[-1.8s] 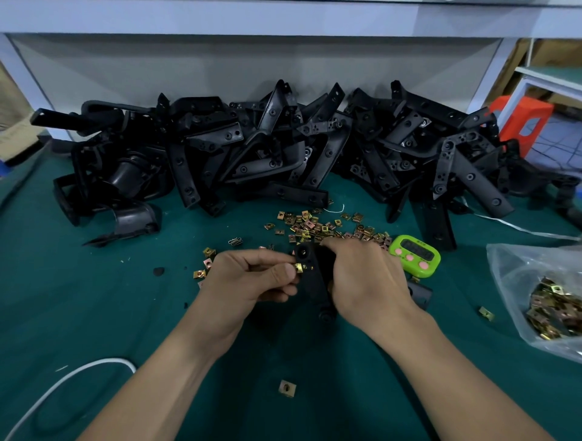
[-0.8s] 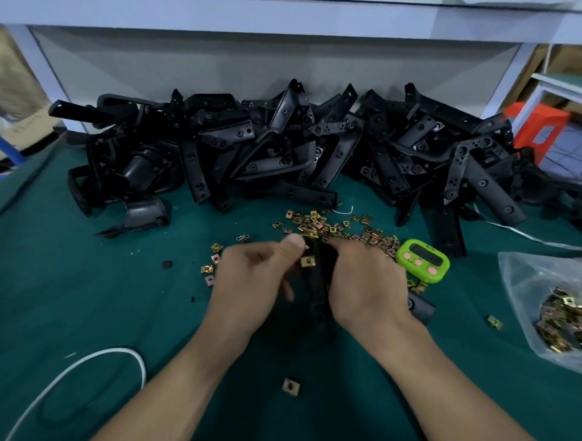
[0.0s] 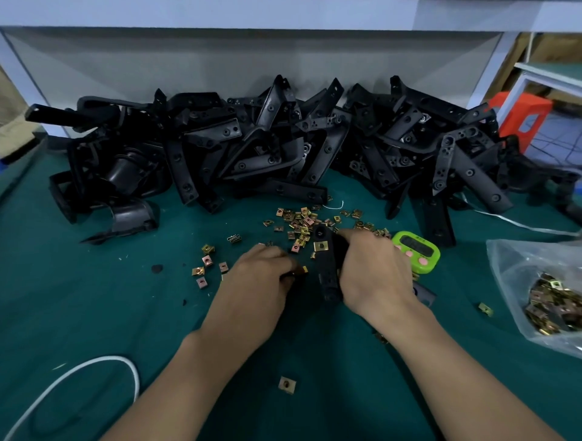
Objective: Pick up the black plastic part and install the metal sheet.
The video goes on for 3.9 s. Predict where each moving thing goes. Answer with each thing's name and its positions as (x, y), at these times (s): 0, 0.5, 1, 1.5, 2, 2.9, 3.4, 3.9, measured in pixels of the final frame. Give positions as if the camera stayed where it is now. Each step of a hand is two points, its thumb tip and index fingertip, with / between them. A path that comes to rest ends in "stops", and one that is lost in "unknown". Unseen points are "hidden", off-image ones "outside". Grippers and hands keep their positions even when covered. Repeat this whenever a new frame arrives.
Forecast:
black plastic bracket: (330, 264) (328, 269) (340, 255) (337, 256) (319, 280) (328, 261) (328, 266) (326, 269)
brass metal clip: (321, 246) (316, 253) (332, 236) (330, 239) (311, 264) (319, 244) (318, 250) (315, 256)
brass metal clip: hidden hidden hidden (284, 270) (287, 267) (293, 262) (314, 287) (321, 291)
left hand: (288, 279)/(300, 271) (281, 273)/(286, 268) (270, 255)/(291, 240) (281, 255)/(271, 224) (288, 255)/(286, 244) (294, 269)/(292, 254) (315, 296)/(319, 267) (328, 295)/(325, 250)
right hand: (356, 268)/(332, 248) (344, 275)/(318, 236) (356, 265)/(334, 229) (353, 260)/(329, 230) (294, 273)/(307, 269) (338, 261)/(320, 234) (343, 260)/(321, 235) (345, 265)/(326, 249)

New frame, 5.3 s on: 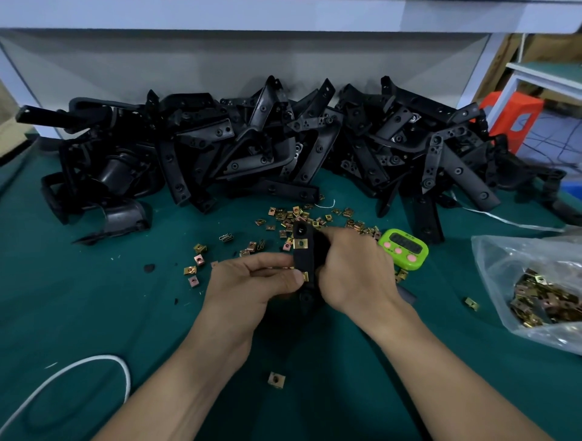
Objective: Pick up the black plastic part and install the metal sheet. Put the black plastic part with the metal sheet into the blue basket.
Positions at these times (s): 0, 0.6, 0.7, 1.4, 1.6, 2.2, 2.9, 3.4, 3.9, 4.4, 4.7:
black plastic bracket: (310, 259) (323, 256) (322, 257) (312, 263) (320, 259) (317, 262) (316, 259) (310, 262) (354, 238) outside outside
brass metal clip: (301, 244) (315, 238) (314, 238) (304, 245) (313, 239) (309, 242) (309, 238) (299, 249) (316, 199) hidden hidden
left hand: (304, 281)/(298, 264) (291, 252)/(296, 279) (294, 252)/(299, 281) (292, 260)/(306, 271) (299, 265)/(311, 272) (302, 269)/(310, 280) (300, 271)/(306, 288) (311, 275)/(313, 298) (311, 224)/(326, 221) outside outside
right hand: (325, 265)/(314, 250) (336, 267)/(320, 243) (333, 265)/(318, 245) (323, 267)/(310, 238) (334, 265)/(319, 238) (335, 268)/(318, 242) (332, 262)/(317, 239) (324, 266)/(313, 240) (360, 283)/(356, 268) outside outside

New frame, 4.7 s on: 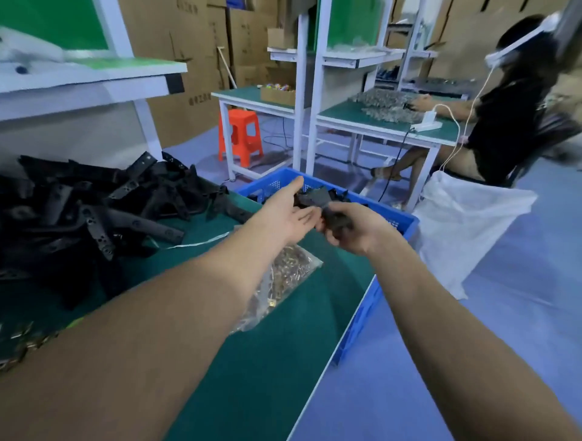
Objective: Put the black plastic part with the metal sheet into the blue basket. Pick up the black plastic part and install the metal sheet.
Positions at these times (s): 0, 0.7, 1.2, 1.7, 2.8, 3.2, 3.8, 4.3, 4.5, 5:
left hand: (311, 184)/(312, 205) (45, 242)/(62, 229) outside outside outside outside outside outside outside outside
right hand: (326, 210)/(323, 217) (131, 238)/(110, 249) outside outside outside outside outside outside outside outside

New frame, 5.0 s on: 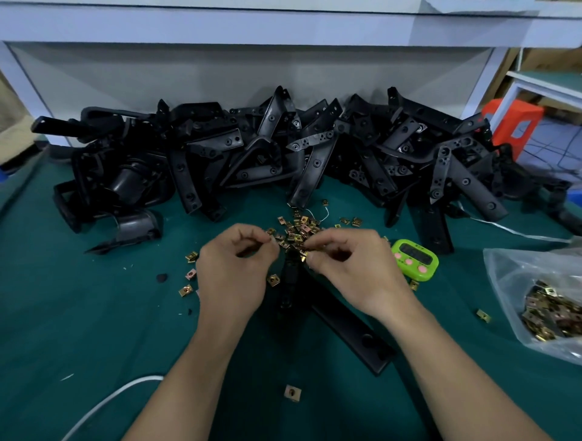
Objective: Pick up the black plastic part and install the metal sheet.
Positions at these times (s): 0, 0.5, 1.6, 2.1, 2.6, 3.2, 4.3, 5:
black plastic bracket: (329, 312) (318, 274) (322, 265) (323, 263) (323, 264) (319, 265) (304, 280) (334, 258)
brass metal clip: (273, 238) (274, 240) (301, 251) (302, 252) (303, 255) (299, 255) (299, 263) (327, 240)
left hand: (276, 242)/(272, 239) (266, 239)/(276, 231) (296, 245)/(303, 246) (297, 248)/(303, 253) (298, 247)/(301, 261) (299, 256)/(298, 265) (298, 265)/(293, 276) (302, 293)/(302, 292)
right hand: (307, 252)/(304, 245) (318, 284)/(317, 269) (321, 276)/(316, 246) (325, 277)/(321, 244) (322, 277)/(317, 245) (311, 277)/(313, 244) (302, 293)/(301, 249) (353, 272)/(349, 240)

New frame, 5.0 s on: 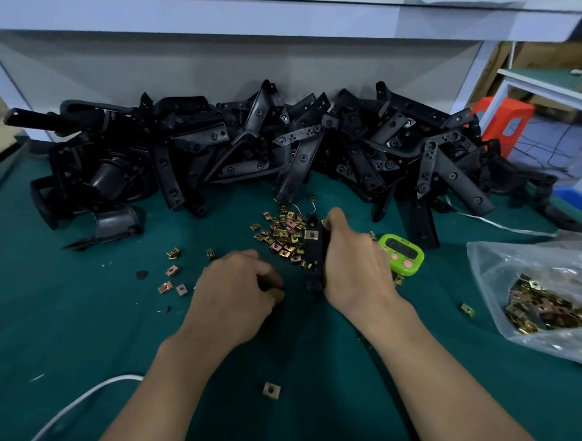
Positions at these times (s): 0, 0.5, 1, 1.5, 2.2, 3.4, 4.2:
black plastic bracket: (317, 253) (321, 257) (317, 260) (316, 259) (320, 255) (303, 267) (296, 247)
brass metal clip: (311, 235) (314, 239) (309, 241) (309, 240) (314, 237) (296, 252) (270, 234)
brass metal clip: hidden hidden (266, 244) (299, 262) (305, 270) (307, 285) (276, 266)
left hand: (286, 289)/(285, 288) (268, 260)/(280, 251) (268, 255)/(266, 230) (301, 261)/(302, 253) (301, 275)/(305, 269) (306, 287)/(310, 271) (277, 261)/(285, 247)
right hand: (338, 267)/(333, 235) (337, 267)/(321, 238) (332, 269)/(315, 240) (322, 266)/(312, 240) (331, 261)/(316, 232) (317, 267)/(305, 237) (301, 272)/(303, 225)

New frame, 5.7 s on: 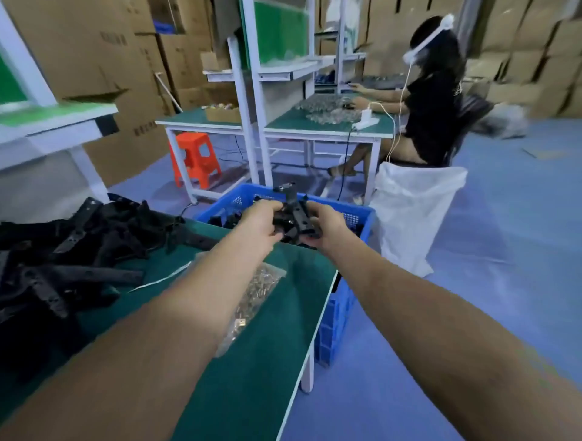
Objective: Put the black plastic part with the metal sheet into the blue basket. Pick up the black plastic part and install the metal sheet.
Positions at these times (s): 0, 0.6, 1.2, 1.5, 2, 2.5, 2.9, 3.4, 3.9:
left hand: (283, 207)/(285, 208) outside/(7, 306) unknown
right hand: (302, 212)/(299, 215) (114, 288)/(91, 297) outside outside outside outside outside outside outside

